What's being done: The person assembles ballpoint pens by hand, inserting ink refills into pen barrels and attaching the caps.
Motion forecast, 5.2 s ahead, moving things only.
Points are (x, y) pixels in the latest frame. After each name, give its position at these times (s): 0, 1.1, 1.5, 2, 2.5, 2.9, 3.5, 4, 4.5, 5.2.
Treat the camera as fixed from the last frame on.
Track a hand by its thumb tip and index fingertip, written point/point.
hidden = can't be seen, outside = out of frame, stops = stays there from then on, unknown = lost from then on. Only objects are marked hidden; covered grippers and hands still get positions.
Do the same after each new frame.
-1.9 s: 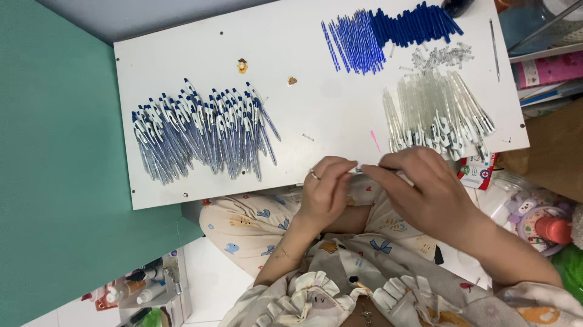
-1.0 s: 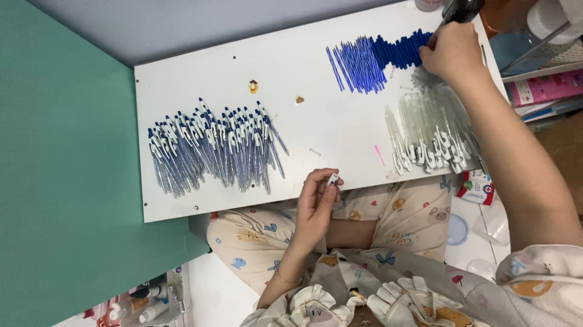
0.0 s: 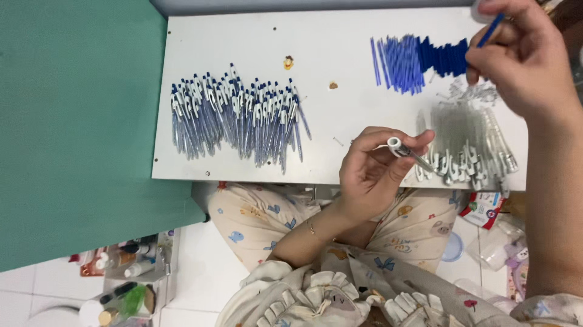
clear pen barrel with white clip: (408, 153) (436, 170) (435, 175) (432, 201) (431, 211) (430, 197) hidden hidden hidden hidden
dark blue pen plunger cap: (490, 30) (448, 138) (445, 141) (436, 164) hidden hidden hidden hidden hidden hidden
thin blue ink refill: (375, 62) (375, 62) (375, 62) (375, 62) (375, 62) (375, 62) (375, 62) (375, 62) (368, 50) (412, 140)
small metal spring: (338, 141) (338, 141) (338, 141) (338, 141) (338, 141) (338, 141) (338, 141) hidden hidden (446, 136)
left hand: (407, 161)/(400, 140) (440, 181)/(429, 156) (437, 186)/(431, 157) (433, 205)/(433, 170) (428, 210)/(430, 177) (432, 208)/(423, 172) (246, 120)/(240, 111) (313, 99)/(314, 95) (354, 74)/(361, 73) (398, 153)/(396, 153)
right hand: (470, 55)/(483, 16) (434, 153)/(423, 113) (433, 159)/(425, 121) (436, 167)/(416, 146) (431, 170)/(414, 151) (431, 166)/(422, 129) (379, 195)/(379, 182) (339, 143)/(340, 143) (362, 155)/(361, 152) (465, 132)/(458, 129)

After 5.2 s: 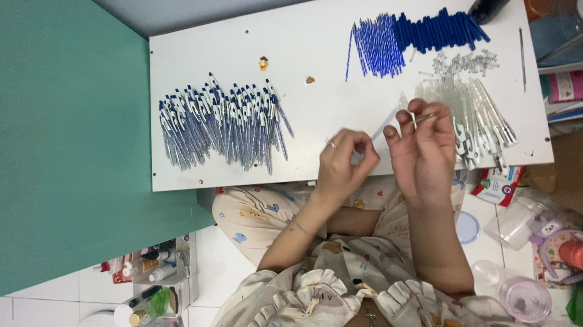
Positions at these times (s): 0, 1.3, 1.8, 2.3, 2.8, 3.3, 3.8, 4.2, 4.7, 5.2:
thin blue ink refill: (383, 127) (396, 155) (432, 175) (419, 183) (418, 178) (418, 171) hidden hidden hidden hidden
small metal spring: (424, 118) (421, 138) hidden hidden hidden hidden hidden hidden hidden hidden
clear pen barrel with white clip: hidden (404, 123) (404, 123) (415, 128) (411, 129) (394, 129) (310, 166) (296, 178) (293, 177) (298, 217)
dark blue pen plunger cap: hidden hidden hidden hidden hidden hidden hidden hidden (393, 9) (358, 135)
left hand: (370, 142)/(368, 143) (375, 168)/(376, 169) (408, 183)/(411, 178) (402, 151)/(419, 147) (401, 154)/(414, 151) (395, 160)/(406, 156) (323, 168)/(316, 162) (313, 172)/(311, 168) (327, 168)/(319, 163) (366, 185)/(353, 175)
right hand: (431, 113)/(424, 111) (429, 133)/(424, 134) (416, 182)/(413, 181) (419, 198)/(417, 194) (418, 192)/(416, 189) (420, 181)/(418, 176) (418, 44)/(415, 44) (404, 22)/(412, 24) (395, 6)/(397, 11) (361, 136)/(348, 102)

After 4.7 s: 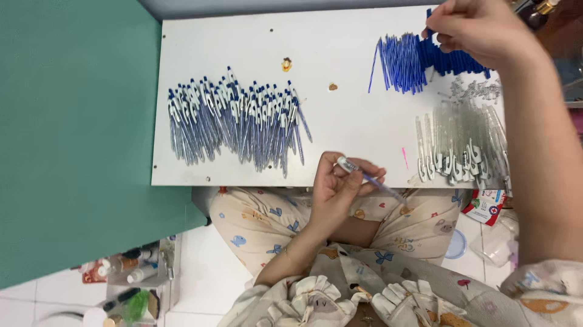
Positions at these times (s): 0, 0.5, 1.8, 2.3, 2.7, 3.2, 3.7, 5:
clear pen barrel with white clip: (369, 179) (432, 222) (409, 229) (425, 257) (368, 198) hidden hidden hidden
dark blue pen plunger cap: (429, 25) (428, 142) (410, 177) (408, 180) (368, 145) hidden hidden hidden
left hand: (359, 173)/(351, 168) (415, 194)/(401, 182) (416, 212)/(406, 190) (411, 225)/(399, 206) (370, 177)/(360, 168) (231, 114)/(225, 113) (239, 107)/(222, 100) (370, 97)/(370, 91)
right hand: (431, 23)/(433, 28) (431, 143)/(424, 107) (414, 183)/(407, 166) (416, 185)/(404, 175) (430, 172)/(417, 130) (388, 205)/(385, 193) (441, 160)/(452, 148) (418, 218)/(418, 215)

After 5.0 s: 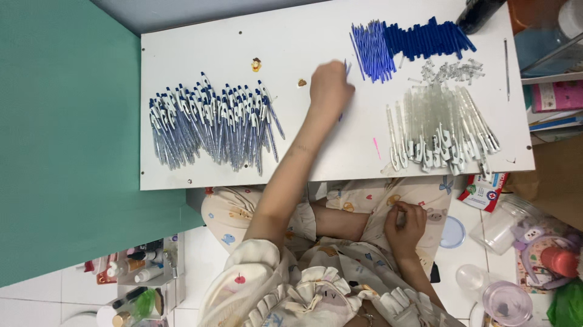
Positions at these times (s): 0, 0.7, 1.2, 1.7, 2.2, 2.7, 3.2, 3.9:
small bunch of blue ink refills: (345, 73) (309, 106) stops
small bunch of metal springs: hidden hidden (448, 77) (445, 77) (441, 69) (358, 124) (355, 123) (346, 123)
left hand: (338, 88)/(339, 81) (388, 77)/(395, 67) (421, 73)/(447, 77) (425, 72)/(432, 79) (432, 63)/(429, 66) (356, 124)/(355, 123) (347, 119)/(353, 115) (353, 167)/(358, 162)
right hand: (397, 206)/(396, 203) (396, 206)/(395, 203) (398, 210)/(397, 206) (397, 210)/(395, 207) (396, 209)/(394, 205) (394, 204)/(392, 203) (392, 205)/(391, 202) (380, 202)/(386, 191)

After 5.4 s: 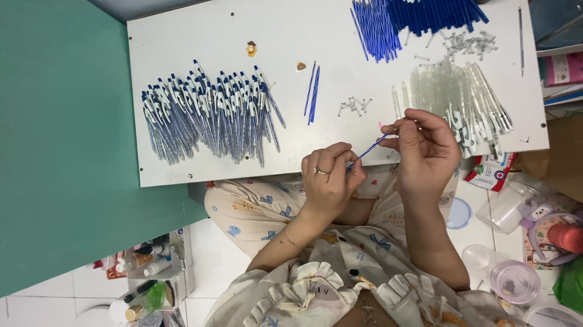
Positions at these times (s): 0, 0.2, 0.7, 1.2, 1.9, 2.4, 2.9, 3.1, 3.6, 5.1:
thin blue ink refill: (371, 148) (374, 152) (382, 154) (411, 168) (410, 173) (410, 190) (430, 203) hidden hidden hidden
clear pen barrel with white clip: (396, 107) (396, 107) (396, 107) (396, 107) (407, 120) (395, 126) (375, 151) (367, 161) (347, 186) (387, 162)
dark blue pen plunger cap: hidden hidden hidden hidden hidden hidden hidden hidden (483, 4) (370, 141)
left hand: (355, 158)/(352, 161) (360, 160)/(356, 164) (375, 162)/(367, 164) (390, 149)/(407, 141) (397, 159)/(404, 154) (402, 166)/(404, 163) (415, 202)/(420, 199) (383, 194)/(397, 202) (344, 173)/(343, 149) (393, 173)/(385, 154)
right hand: (410, 123)/(409, 115) (409, 126)/(408, 118) (373, 163)/(388, 129) (409, 181)/(409, 177) (416, 177)/(412, 172) (407, 179)/(405, 173) (441, 222)/(422, 214) (382, 241)/(373, 189) (480, 15)/(488, 5) (379, 155)/(360, 122)

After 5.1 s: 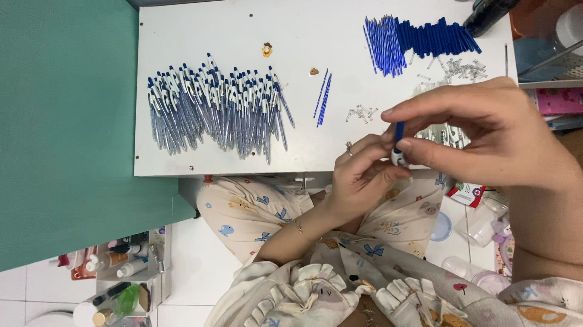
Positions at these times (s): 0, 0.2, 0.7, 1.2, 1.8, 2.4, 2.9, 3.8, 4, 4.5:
clear pen barrel with white clip: (399, 160) (403, 153) (412, 151) (404, 161) (401, 178) (403, 180) (315, 116) hidden hidden hidden
dark blue pen plunger cap: (399, 133) (404, 130) (412, 121) (423, 126) (411, 127) (408, 133) hidden hidden hidden hidden
thin blue ink refill: hidden hidden hidden hidden hidden hidden hidden (319, 94) (322, 90) (328, 104)
left hand: (404, 171)/(397, 153) (408, 165)/(404, 141) (414, 160)/(413, 138) (409, 169)/(404, 145) (391, 177)/(401, 145) (393, 180)/(404, 150) (318, 119)/(316, 107) (308, 104)/(307, 102) (317, 111)/(311, 108) (318, 121)/(317, 124)
right hand: (405, 146)/(391, 115) (406, 142)/(398, 114) (414, 128)/(405, 100) (420, 133)/(418, 99) (413, 134)/(400, 117) (414, 135)/(399, 124) (440, 128)/(434, 85) (371, 127)/(374, 123) (367, 120)/(369, 114) (373, 119)/(372, 113)

